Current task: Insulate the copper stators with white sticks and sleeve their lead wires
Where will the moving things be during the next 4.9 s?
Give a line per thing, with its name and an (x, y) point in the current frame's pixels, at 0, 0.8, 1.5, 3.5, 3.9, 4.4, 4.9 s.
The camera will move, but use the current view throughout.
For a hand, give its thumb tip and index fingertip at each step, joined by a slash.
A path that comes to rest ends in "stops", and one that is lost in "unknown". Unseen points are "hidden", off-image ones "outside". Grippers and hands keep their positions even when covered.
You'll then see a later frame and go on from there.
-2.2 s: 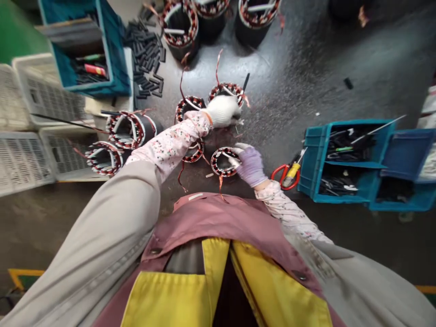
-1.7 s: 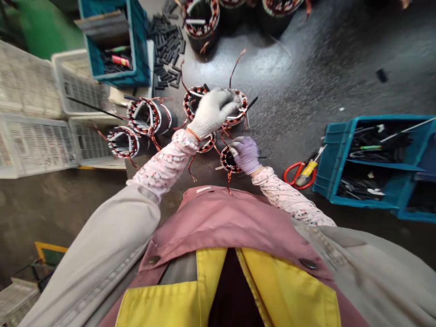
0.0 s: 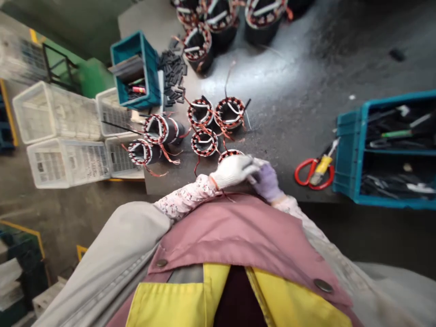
copper-wound stator: hidden hidden hidden outside (341, 113) (284, 137) (273, 138)
copper-wound stator: hidden hidden hidden (383, 32) (322, 146) stops
copper-wound stator: hidden hidden hidden (342, 70) (302, 147) stops
copper-wound stator: hidden hidden hidden (320, 91) (291, 148) stops
left hand: (254, 173)/(250, 173) (240, 154)/(241, 153) (237, 209)/(249, 210) (238, 122)/(243, 114) (350, 139)/(329, 111) (298, 169)/(291, 138) (291, 167)/(271, 145)
right hand: (248, 170)/(248, 162) (251, 137)/(246, 134) (232, 210)/(233, 208) (286, 121)/(292, 120) (270, 167)/(266, 167) (392, 174)/(384, 168) (385, 165)/(379, 162)

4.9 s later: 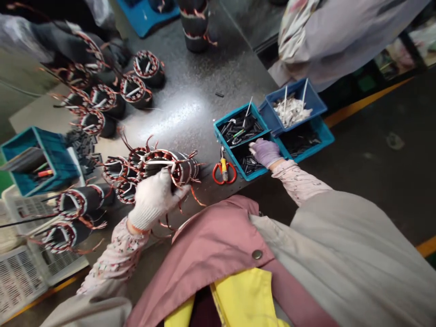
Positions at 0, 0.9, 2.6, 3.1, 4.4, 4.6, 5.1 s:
black insulating sleeve: hidden hidden hidden hidden hidden (213, 163) (201, 162)
left hand: (184, 185)/(167, 175) (187, 183)/(177, 173) (184, 185)/(173, 175) (187, 185)/(178, 174) (182, 188)/(170, 180) (183, 192)/(172, 181) (183, 195)/(177, 183)
right hand: (250, 151)/(250, 149) (193, 175)/(199, 169) (238, 151)/(237, 152) (192, 163)/(197, 163) (240, 150)/(242, 152) (208, 156)/(213, 162) (203, 164)/(201, 163)

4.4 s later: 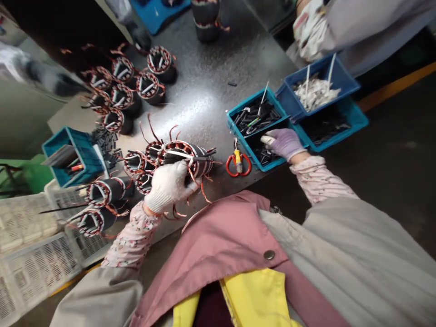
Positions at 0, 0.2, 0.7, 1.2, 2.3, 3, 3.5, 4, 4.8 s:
copper-wound stator: (177, 162) (180, 163) (184, 166) (185, 167) (184, 169) (182, 169) (174, 163) (177, 165) (184, 166)
black insulating sleeve: hidden (228, 153) (215, 154) (216, 153) (217, 153) (215, 160) hidden hidden hidden
left hand: (198, 178)/(186, 170) (199, 181)/(188, 172) (199, 184)/(192, 174) (199, 184)/(193, 174) (202, 186)/(195, 179) (199, 185)/(193, 176) (192, 179)/(182, 177) (196, 183)/(187, 174) (198, 179)/(192, 176)
right hand: (256, 141)/(258, 143) (223, 147)/(228, 153) (218, 155)/(216, 154) (217, 151)/(219, 153) (217, 153)/(224, 156) (213, 160)/(210, 160) (264, 149)/(267, 149) (226, 148)/(228, 151) (219, 155)/(216, 153)

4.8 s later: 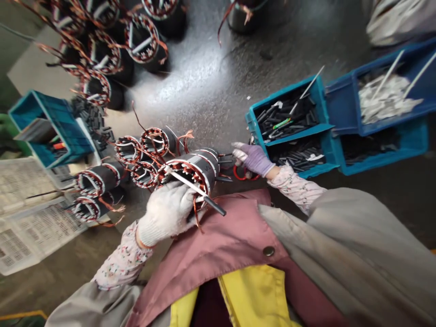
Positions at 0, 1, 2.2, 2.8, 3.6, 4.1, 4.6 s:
copper-wound stator: (187, 180) (192, 173) (190, 176) (189, 181) (157, 147) (182, 120) (179, 125)
black insulating sleeve: (215, 206) (215, 206) hidden hidden hidden (188, 106) (180, 109)
left hand: (203, 201)/(196, 193) (172, 168)/(173, 152) (184, 191)/(189, 185) (210, 222)/(211, 219) (154, 159)/(165, 154) (195, 127)/(193, 125) (161, 164)/(167, 161)
right hand: (227, 154)/(223, 150) (228, 183)/(216, 163) (206, 186)/(193, 175) (211, 189)/(197, 176) (207, 146)/(208, 138) (186, 166)/(189, 166) (183, 164)/(187, 160)

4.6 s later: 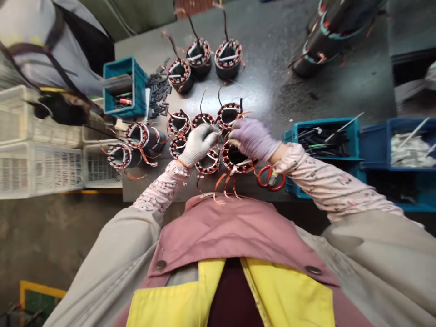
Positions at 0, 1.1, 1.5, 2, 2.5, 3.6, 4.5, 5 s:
copper-wound stator: (238, 155) (240, 155) (241, 154) (238, 155) (239, 154) (233, 60) (221, 91) (221, 91)
black insulating sleeve: hidden hidden hidden hidden hidden (221, 39) (225, 75) (225, 75)
left hand: (214, 134)/(217, 135) (228, 153)/(225, 140) (245, 144)/(243, 149) (228, 168)/(225, 154) (244, 174)/(236, 175) (241, 77)/(236, 75) (230, 155)/(229, 158) (238, 150)/(237, 151)
right hand: (231, 142)/(232, 142) (241, 168)/(242, 152) (241, 169)/(239, 151) (247, 148)/(240, 145) (240, 169)/(242, 153) (260, 150)/(258, 147) (241, 145)/(237, 145) (242, 165)/(240, 149)

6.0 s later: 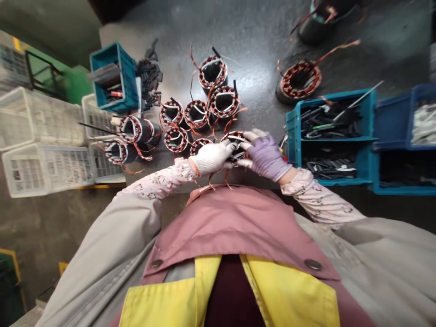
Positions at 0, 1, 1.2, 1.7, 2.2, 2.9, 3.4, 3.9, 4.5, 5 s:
copper-wound stator: (236, 149) (234, 148) (237, 146) (270, 74) (261, 86) stops
black insulating sleeve: (257, 137) (257, 137) (257, 137) (276, 52) (276, 73) stops
left hand: (230, 162)/(232, 149) (234, 157)/(233, 153) (238, 169)/(237, 165) (275, 97)/(275, 94) (253, 108)/(253, 102) (226, 142)/(225, 140) (231, 143)/(230, 144) (231, 151)/(228, 144) (229, 143)/(227, 144) (227, 143)/(227, 141)
right hand: (238, 158)/(238, 146) (233, 116)/(227, 123) (278, 130)/(270, 133) (275, 142)/(270, 139) (227, 142)/(227, 143) (236, 149)/(233, 141) (236, 164)/(237, 157) (237, 164)/(236, 160) (236, 163)/(234, 155) (235, 162)/(236, 155)

